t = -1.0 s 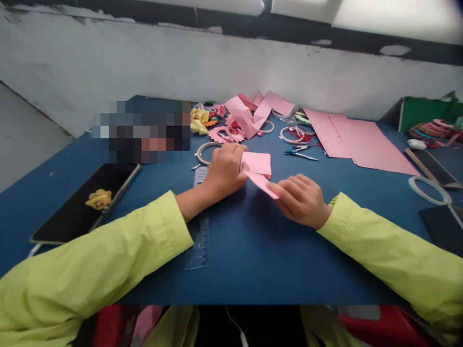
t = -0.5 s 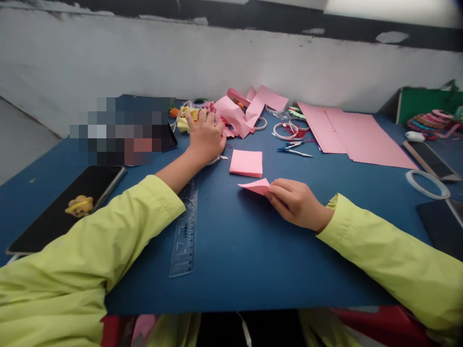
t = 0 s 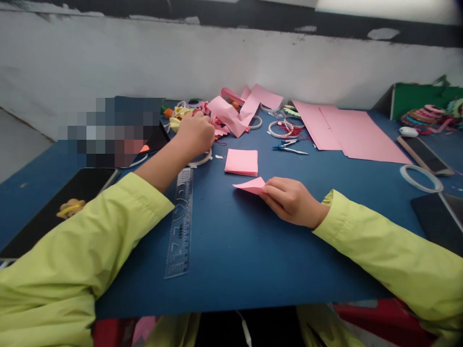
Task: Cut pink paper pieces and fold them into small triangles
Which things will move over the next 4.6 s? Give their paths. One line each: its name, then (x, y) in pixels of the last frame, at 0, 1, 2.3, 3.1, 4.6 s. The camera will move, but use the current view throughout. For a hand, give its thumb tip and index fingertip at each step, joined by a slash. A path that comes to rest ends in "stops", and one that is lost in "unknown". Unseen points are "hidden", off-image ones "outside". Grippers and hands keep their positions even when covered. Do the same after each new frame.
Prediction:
pink paper square: (251, 186) (252, 188) (251, 188) (260, 193) (258, 202)
pink zigzag origami arc: (217, 127) hidden (240, 158) stops
right hand: (262, 196)/(262, 199) (262, 198)/(265, 202) (272, 181)/(266, 198) (257, 202)/(254, 203) (265, 191)/(265, 209)

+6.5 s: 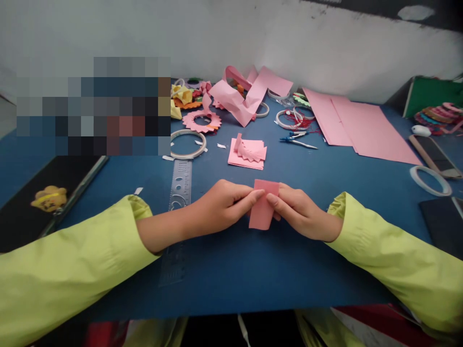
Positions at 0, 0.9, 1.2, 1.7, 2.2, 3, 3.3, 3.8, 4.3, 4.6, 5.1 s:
pink paper square: (263, 204) (272, 203) (270, 197) (268, 198) (268, 198) (268, 198) (270, 202) (270, 194) (261, 190) (266, 202) (269, 207)
left hand: (261, 195)/(246, 218) (267, 206)/(251, 220) (266, 206)/(252, 220) (267, 203)/(253, 221) (267, 205)/(249, 222) (264, 204)/(250, 218) (263, 207)/(247, 221) (262, 200)/(250, 215) (258, 197)/(243, 214) (269, 223)/(258, 239) (271, 233)/(271, 236)
right hand: (268, 198)/(276, 216) (275, 189)/(283, 212) (276, 190)/(284, 213) (277, 188)/(278, 205) (277, 182)/(283, 200) unknown

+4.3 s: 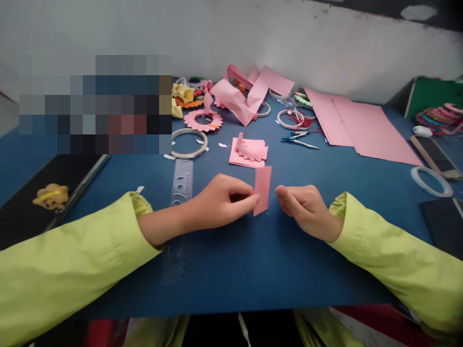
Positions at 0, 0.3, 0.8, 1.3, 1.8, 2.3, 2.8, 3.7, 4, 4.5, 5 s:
pink paper square: (263, 190) (268, 201) (271, 206) (268, 206) (268, 209) (268, 212) (258, 194) (260, 190) (263, 198) (266, 195) (264, 194)
left hand: (259, 197)/(244, 213) (271, 223)/(259, 238) (273, 232)/(273, 236) (273, 229)/(269, 234) (273, 230)/(263, 238) (267, 225)/(267, 241) (261, 193)/(267, 191) (265, 198)/(250, 208) (265, 195)/(267, 207) (257, 192)/(260, 197) (262, 191)/(260, 201)
right hand: (275, 193)/(292, 217) (262, 239)/(271, 218) (262, 257)/(268, 219) (263, 256)/(265, 217) (268, 258)/(265, 221) (269, 231)/(265, 226) (279, 208)/(272, 190) (278, 197)/(278, 194) (276, 200)/(276, 199) (278, 194)/(283, 183) (271, 190)/(272, 202)

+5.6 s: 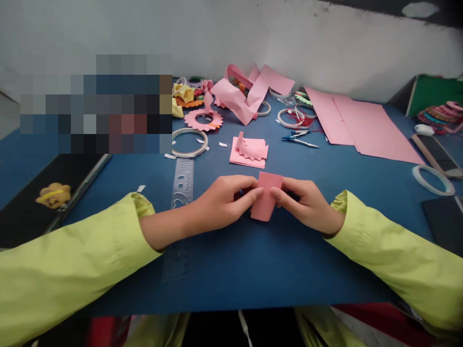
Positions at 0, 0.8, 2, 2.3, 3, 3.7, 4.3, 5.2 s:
pink paper square: (265, 197) (265, 200) (265, 201) (259, 201) (258, 202) (257, 205) (266, 206) (272, 189)
left hand: (264, 191)/(260, 202) (262, 192)/(263, 199) (264, 193)/(253, 208) (266, 191)/(264, 196) (268, 190)/(258, 198) (266, 192)/(255, 200) (266, 195)/(260, 209) (264, 195)/(252, 210)
right hand: (271, 192)/(271, 199) (270, 194)/(275, 204) (276, 190)/(285, 204) (274, 194)/(283, 206) (272, 197)/(284, 207) (276, 194)/(284, 209) (271, 198)/(273, 205) (268, 203)/(275, 212)

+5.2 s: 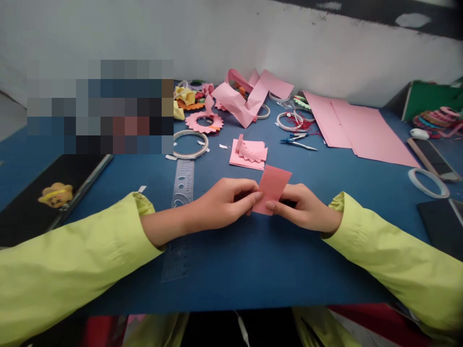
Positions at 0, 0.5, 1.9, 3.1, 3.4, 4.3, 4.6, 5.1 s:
pink paper square: (271, 190) (271, 191) (268, 211) (268, 213) (270, 207) (261, 205) (263, 189) (263, 229)
left hand: (263, 196)/(251, 210) (265, 198)/(253, 212) (271, 229)/(261, 232) (268, 225)/(265, 234) (260, 209)/(256, 222) (260, 185)/(249, 197) (258, 182)/(256, 168) (262, 204)/(269, 179)
right hand: (267, 204)/(274, 213) (269, 202)/(279, 218) (262, 240)/(273, 226) (269, 228)/(272, 229) (272, 204)/(275, 214) (271, 196)/(268, 199) (276, 185)/(277, 196) (270, 201)/(277, 212)

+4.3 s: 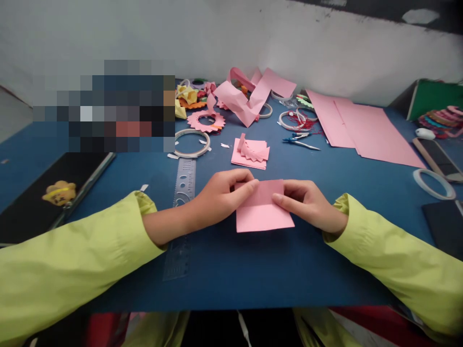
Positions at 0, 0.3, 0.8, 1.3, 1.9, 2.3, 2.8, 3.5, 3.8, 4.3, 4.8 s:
pink paper square: (263, 205) (265, 189) (265, 229) (260, 205) (256, 205) (256, 202) (256, 202) (255, 207) (256, 209) (253, 203) (253, 202)
left hand: (262, 184)/(251, 196) (260, 182)/(258, 167) (264, 203)/(272, 179) (250, 189)/(262, 168) (249, 187)/(253, 167) (245, 189)/(253, 178) (239, 190)/(249, 176) (239, 193)/(257, 174) (245, 193)/(255, 182) (245, 222)/(246, 209) (238, 221)/(247, 216)
right hand: (273, 196)/(270, 199) (279, 185)/(279, 196) (273, 201)/(279, 212) (275, 194)/(281, 204) (277, 204)/(264, 195) (277, 202)/(262, 195) (278, 198)/(271, 175) (272, 206)/(254, 200) (275, 209)/(257, 202) (276, 207)/(260, 201) (277, 208)/(262, 202)

